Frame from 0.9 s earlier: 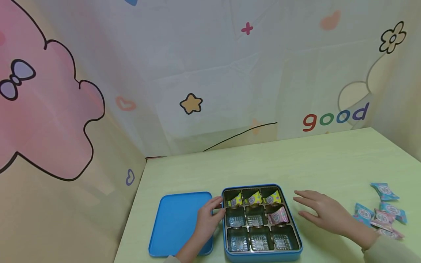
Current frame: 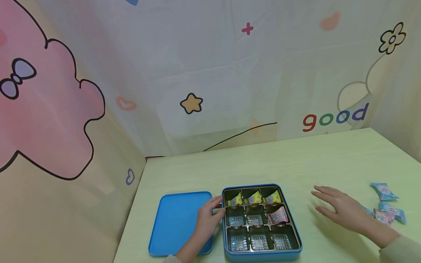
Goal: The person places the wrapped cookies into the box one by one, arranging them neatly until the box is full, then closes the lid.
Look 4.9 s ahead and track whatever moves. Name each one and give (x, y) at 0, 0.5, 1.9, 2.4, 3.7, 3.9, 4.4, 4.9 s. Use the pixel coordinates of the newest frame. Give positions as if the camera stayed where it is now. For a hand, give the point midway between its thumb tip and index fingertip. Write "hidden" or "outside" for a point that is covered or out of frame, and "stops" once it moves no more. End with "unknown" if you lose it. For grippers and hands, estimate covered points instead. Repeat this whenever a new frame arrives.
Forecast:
pink wrapped cookie: (383, 217) (383, 217) hidden hidden (378, 220) (375, 219) (366, 212) (361, 203)
blue wrapped cookie: (368, 212) (368, 212) (368, 212) (368, 212) (368, 212) (356, 212) (350, 206) (349, 206)
right hand: (308, 196) (317, 192) (343, 193) (353, 197) (368, 209) (367, 208) (361, 208) (354, 201)

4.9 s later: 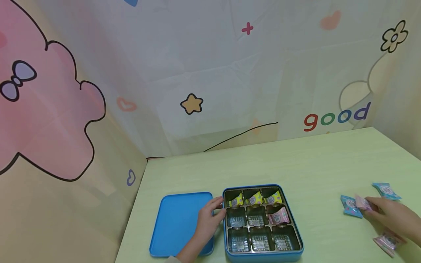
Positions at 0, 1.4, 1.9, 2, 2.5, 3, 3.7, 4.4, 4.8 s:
pink wrapped cookie: (363, 204) (348, 196) (338, 195) (336, 195) (322, 195) (311, 195) (293, 197) (282, 200) (276, 202)
right hand: (356, 202) (343, 195) (335, 193) (333, 193) (320, 192) (309, 192) (292, 194) (282, 196) (277, 198)

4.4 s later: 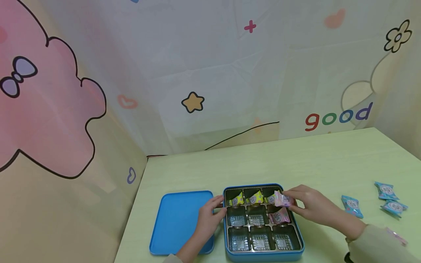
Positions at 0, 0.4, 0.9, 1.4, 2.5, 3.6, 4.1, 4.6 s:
pink wrapped cookie: (282, 199) (277, 201) (271, 205) (265, 207) (256, 213) (256, 218) stops
right hand: (282, 195) (277, 197) (270, 200) (266, 202) (258, 207) stops

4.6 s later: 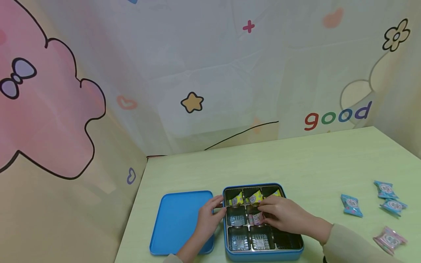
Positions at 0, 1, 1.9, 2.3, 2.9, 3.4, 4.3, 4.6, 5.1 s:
right hand: (260, 209) (268, 206) (284, 200) (292, 200) (301, 199) (311, 197) (328, 199) (335, 200) (344, 203)

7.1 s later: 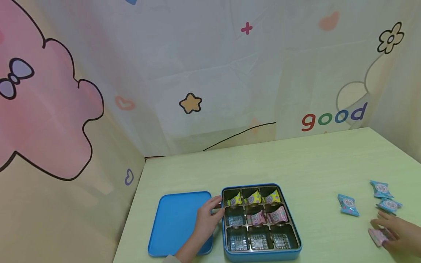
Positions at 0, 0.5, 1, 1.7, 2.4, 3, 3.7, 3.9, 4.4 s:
pink wrapped cookie: (380, 237) hidden hidden (361, 215) (345, 208) (331, 205) (318, 202) (315, 202) (307, 200)

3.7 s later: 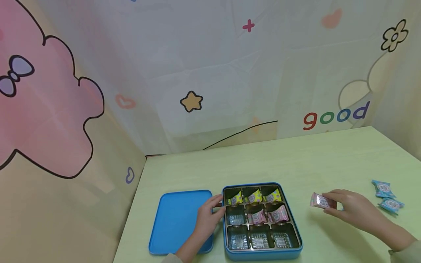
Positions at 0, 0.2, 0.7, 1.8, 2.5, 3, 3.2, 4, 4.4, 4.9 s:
pink wrapped cookie: (320, 201) (316, 201) (308, 200) (294, 202) (286, 205) (280, 206) (278, 207) (271, 208) (268, 208) (264, 209)
right hand: (317, 199) (314, 199) (306, 197) (292, 199) (286, 200) (281, 201) (279, 201) (271, 202) (268, 202) (265, 204)

